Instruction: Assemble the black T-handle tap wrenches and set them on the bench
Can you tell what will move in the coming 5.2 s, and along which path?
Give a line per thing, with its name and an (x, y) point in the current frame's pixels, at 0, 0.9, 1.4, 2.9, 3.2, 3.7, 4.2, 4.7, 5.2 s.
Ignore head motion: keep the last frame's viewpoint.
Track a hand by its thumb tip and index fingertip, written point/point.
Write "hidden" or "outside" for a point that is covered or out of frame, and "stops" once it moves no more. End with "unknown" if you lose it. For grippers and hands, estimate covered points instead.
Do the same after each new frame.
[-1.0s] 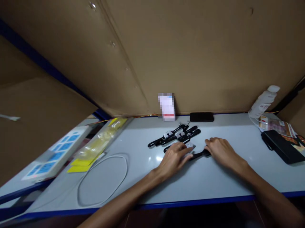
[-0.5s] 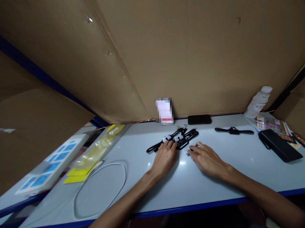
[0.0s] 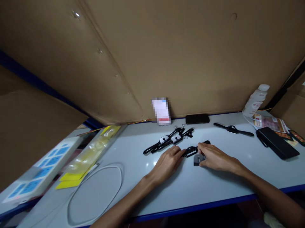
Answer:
black two-handled wrench: (191, 151) (193, 156) stops
slotted steel blade: (198, 160) (193, 153) (194, 155) hidden hidden hidden hidden hidden hidden
small silver screw: hidden hidden hidden hidden (184, 137) (198, 141) (192, 151) stops
left hand: (181, 156)/(187, 152) (182, 158)/(189, 156) (185, 159)/(188, 158) (183, 158)/(187, 157) (183, 159)/(186, 158) (182, 157)/(186, 159) (182, 157)/(186, 158) (180, 159)/(186, 159) (183, 159)/(187, 161)
right hand: (202, 163)/(200, 156) (196, 150)/(196, 151) (196, 147)/(194, 147) (193, 153)/(191, 156) (188, 139)/(185, 138) (198, 143)/(199, 144) (193, 150)/(193, 153) (190, 151)/(190, 155) (193, 151)/(193, 156)

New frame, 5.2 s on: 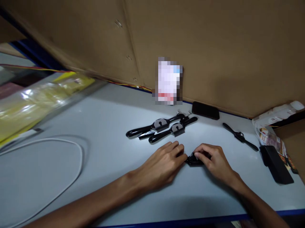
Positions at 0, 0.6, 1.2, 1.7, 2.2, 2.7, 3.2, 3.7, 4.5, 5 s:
left hand: (182, 159)/(185, 162) (179, 161)/(184, 164) (177, 162)/(183, 165) (180, 161)/(184, 163) (179, 161)/(185, 163) (179, 161)/(186, 163) (179, 160)/(186, 162) (180, 161)/(187, 162) (183, 163)/(192, 157) (183, 161)/(189, 157)
right hand: (196, 153)/(195, 158) (198, 151)/(199, 157) (199, 153)/(203, 164) (197, 154)/(196, 158) (205, 159)/(200, 162) (205, 160)/(199, 162) (204, 160)/(199, 162) (203, 162)/(195, 161) (210, 161)/(202, 164) (210, 162)/(202, 163)

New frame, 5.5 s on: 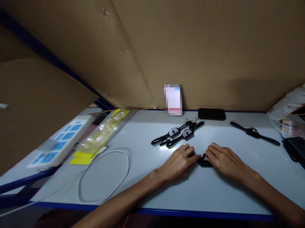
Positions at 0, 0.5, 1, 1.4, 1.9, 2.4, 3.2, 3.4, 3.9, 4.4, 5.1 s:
black two-handled wrench: (205, 161) (206, 158) (239, 144) (242, 144) stops
black two-handled wrench: (187, 134) (187, 133) (193, 142) (204, 157) stops
small black clamp plate: hidden hidden (196, 130) (196, 130) (196, 130) (196, 130) (197, 133) (200, 131) (213, 161) (213, 159) (210, 159)
small silver screw: hidden hidden hidden hidden (194, 117) hidden hidden hidden (212, 132) (210, 131) (209, 148)
left hand: (195, 161)/(200, 157) (187, 146)/(192, 139) (188, 150)/(195, 146) (192, 161)/(204, 162) (191, 160)/(203, 160) (192, 160)/(203, 160) (192, 160)/(204, 159) (193, 159)/(204, 159) (196, 161)/(198, 155) (196, 162)/(199, 154) (195, 160)/(197, 158)
right hand: (207, 156)/(209, 160) (201, 165)/(198, 159) (222, 135)/(220, 138) (196, 128)/(193, 122) (198, 119)/(197, 119) (197, 123)/(197, 123) (194, 135)/(193, 130) (199, 131)/(197, 130) (205, 153)/(202, 156) (210, 134)/(205, 131) (208, 148)/(206, 148)

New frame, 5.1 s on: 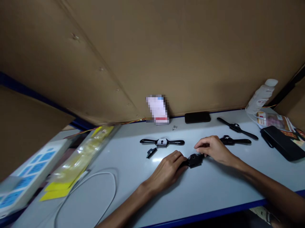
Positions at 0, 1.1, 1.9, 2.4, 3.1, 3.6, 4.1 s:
small silver screw: (196, 149) (189, 158) (189, 158) (189, 157) (191, 156) (192, 156) (194, 156)
right hand: (197, 150)/(195, 151) (190, 156)/(191, 163) (192, 152)/(194, 155) (192, 156)/(190, 158) (193, 153)/(195, 158) (203, 152)/(199, 156) (202, 154)/(197, 157)

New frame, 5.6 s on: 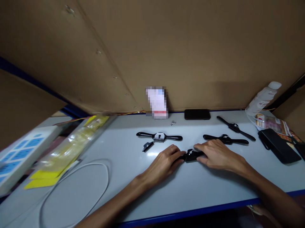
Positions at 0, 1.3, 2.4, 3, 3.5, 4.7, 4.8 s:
black two-handled wrench: (191, 155) (187, 156) (189, 155) (189, 157) (197, 149) (215, 137) (215, 137)
left hand: (182, 159)/(187, 154) (181, 157)/(187, 153) (182, 158)/(187, 153) (181, 159)/(186, 156) (156, 133)/(162, 127) (155, 137)/(159, 132) (158, 136)/(160, 133)
right hand: (200, 156)/(197, 153) (190, 150)/(193, 155) (191, 153)/(190, 152) (188, 152)/(191, 153) (204, 146)/(195, 147) (146, 162)/(144, 156) (146, 163)/(145, 156)

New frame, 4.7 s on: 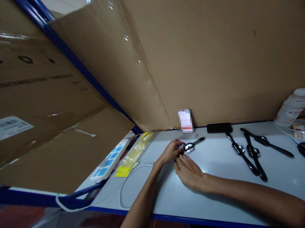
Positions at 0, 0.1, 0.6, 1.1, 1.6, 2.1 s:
black two-handled wrench: (189, 148) (189, 148) (202, 155) (210, 163) stops
small black clamp plate: hidden hidden (218, 160) (228, 165) (228, 165) (229, 175)
small silver screw: hidden hidden (196, 136) (196, 137) (215, 142) hidden
left hand: (184, 148)/(186, 144) (186, 147)/(187, 144) (200, 157)/(201, 153) (209, 169)/(208, 158) (207, 165)/(206, 161) (207, 165)/(206, 161)
right hand: (178, 168)/(176, 164) (178, 170)/(177, 164) (225, 171)/(220, 175) (196, 135)/(199, 134) (211, 145)/(212, 148) (230, 178)/(224, 172)

